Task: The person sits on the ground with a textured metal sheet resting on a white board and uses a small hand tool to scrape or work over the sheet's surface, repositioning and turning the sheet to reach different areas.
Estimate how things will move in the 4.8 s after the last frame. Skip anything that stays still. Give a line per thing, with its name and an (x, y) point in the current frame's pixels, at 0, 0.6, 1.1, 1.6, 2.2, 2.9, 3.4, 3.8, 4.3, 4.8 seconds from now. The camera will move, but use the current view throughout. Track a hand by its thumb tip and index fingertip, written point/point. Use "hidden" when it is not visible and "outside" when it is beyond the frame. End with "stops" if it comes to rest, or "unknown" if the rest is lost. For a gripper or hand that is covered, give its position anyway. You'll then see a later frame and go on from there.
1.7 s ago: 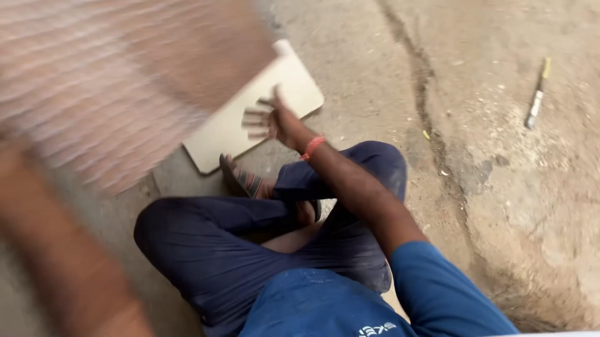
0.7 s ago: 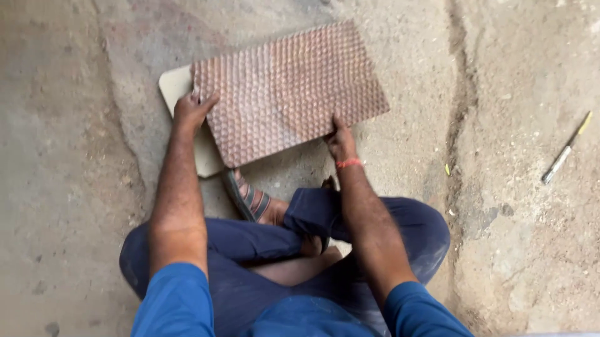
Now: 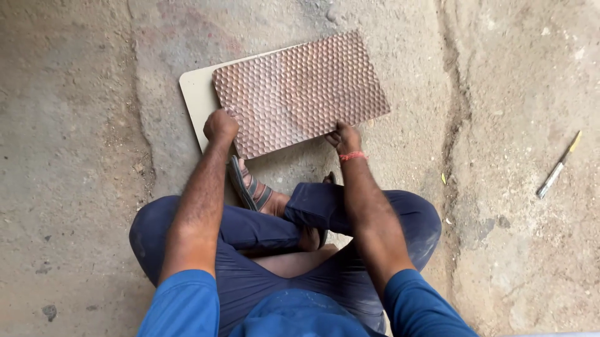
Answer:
brown honeycomb-textured sheet: (300, 94) (301, 105) (317, 102) stops
small folded piece of sandpaper: (248, 140) (274, 178) (286, 185) (301, 194) (299, 138) (296, 134) (299, 149) (301, 127) (306, 129) (307, 122)
left hand: (236, 116)/(228, 116) (275, 183)/(270, 177) unknown
right hand: (339, 117)/(335, 118) (337, 114)/(332, 115) (501, 78)/(533, 63) (404, 114)/(402, 90) (367, 143)/(368, 125) (397, 120)/(406, 91) outside (358, 135)/(355, 120) (307, 161)/(314, 139) (315, 135)/(312, 120)

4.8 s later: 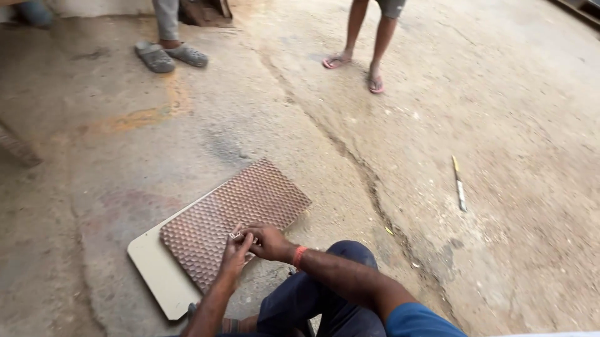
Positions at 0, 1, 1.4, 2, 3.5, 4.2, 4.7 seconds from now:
brown honeycomb-textured sheet: (236, 220) (236, 220) (236, 220) (236, 220) (236, 220) (231, 211) (228, 232)
small folded piece of sandpaper: (237, 238) (244, 235) (246, 238) (243, 235) (297, 208) (275, 216) (270, 235)
left hand: (246, 232)/(247, 226) (243, 236)/(241, 236) (250, 237)/(247, 242) (253, 241)/(248, 228) (216, 264)/(202, 249) (207, 252)/(184, 239) (190, 305)/(169, 306)
right hand: (247, 245)/(240, 234) (252, 243)/(250, 233) (253, 246)/(261, 246) (254, 243)/(245, 244) (301, 194)/(294, 193) (275, 214)/(279, 212) (271, 238)/(269, 235)

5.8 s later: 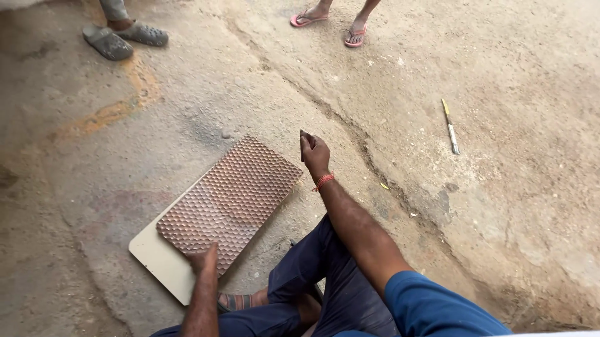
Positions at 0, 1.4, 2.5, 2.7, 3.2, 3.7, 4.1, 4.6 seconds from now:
small folded piece of sandpaper: (305, 141) (289, 147) (287, 149) (287, 153) (279, 178) stops
left hand: (216, 241)/(186, 257) (228, 236)/(192, 245) (228, 239)/(201, 244) (225, 240)/(200, 244) (234, 243)/(207, 243) stops
right hand: (305, 136)/(306, 140) (287, 142)/(290, 149) (285, 145)/(289, 152) (284, 146)/(287, 155) (279, 185)/(281, 182) (278, 185)/(273, 182) stops

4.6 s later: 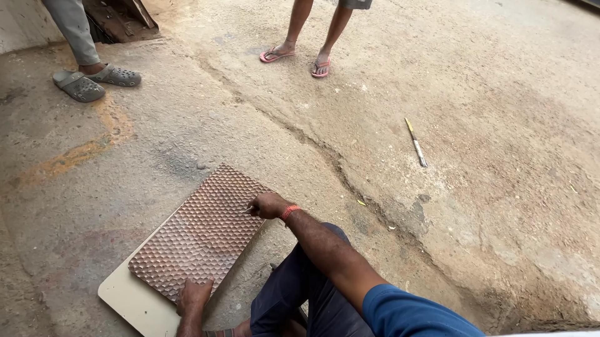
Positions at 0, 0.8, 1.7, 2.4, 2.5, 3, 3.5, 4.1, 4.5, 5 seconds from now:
brown honeycomb-textured sheet: (202, 233) (200, 235) (202, 233) (192, 239) (183, 257) (195, 256) stops
small folded piece of sandpaper: (251, 207) (250, 210) (251, 208) (255, 212) (252, 220) (270, 220) (266, 231) (256, 234) (255, 234) (248, 240)
left hand: (214, 279)/(187, 281) (215, 281)/(188, 283) (216, 281)/(191, 282) (215, 278)/(193, 280) (216, 272)/(195, 274) (151, 291)/(131, 284) (108, 325)/(88, 327) (110, 332)/(94, 327) (115, 329)/(97, 324) outside/(88, 332)
right hand: (250, 215)/(248, 212) (249, 218)/(248, 215) (250, 217)/(250, 214) (257, 220)/(252, 216) (261, 221)/(255, 217) (268, 228)/(268, 224) (262, 241)/(262, 237) (254, 239)/(253, 237) (255, 241)/(254, 236) (244, 249)/(246, 246)

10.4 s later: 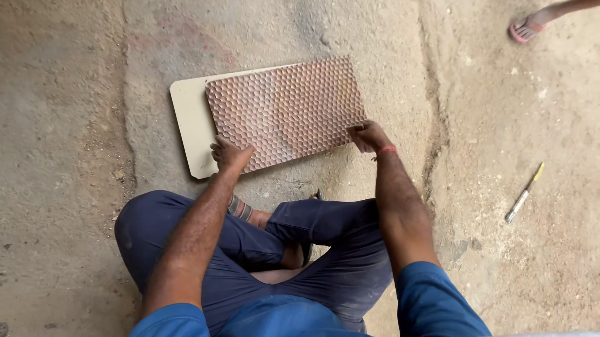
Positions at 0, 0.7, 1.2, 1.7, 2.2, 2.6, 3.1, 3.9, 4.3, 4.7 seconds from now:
brown honeycomb-textured sheet: (286, 113) (292, 117) (253, 141) (233, 171) (248, 138) (248, 152) (246, 158) stops
small folded piece of sandpaper: (359, 138) (363, 135) (337, 162) (324, 178) (302, 158) (301, 184) (290, 198) (284, 199) (287, 203) (288, 205)
left hand: (255, 150)/(214, 136) (240, 137)/(207, 142) (199, 148)/(182, 150) (187, 179)/(188, 177) (195, 163)/(198, 162) (190, 167)/(193, 162) (169, 174)/(182, 173) (169, 174)/(182, 179) stops
right hand: (350, 134)/(353, 130) (357, 129)/(355, 129) (341, 154)/(340, 153) (333, 169)/(331, 165) (301, 155)/(296, 154) (292, 186)/(296, 187) (283, 199)/(280, 193) (283, 201)/(280, 195) (284, 205)/(278, 196) (290, 206)/(280, 197)

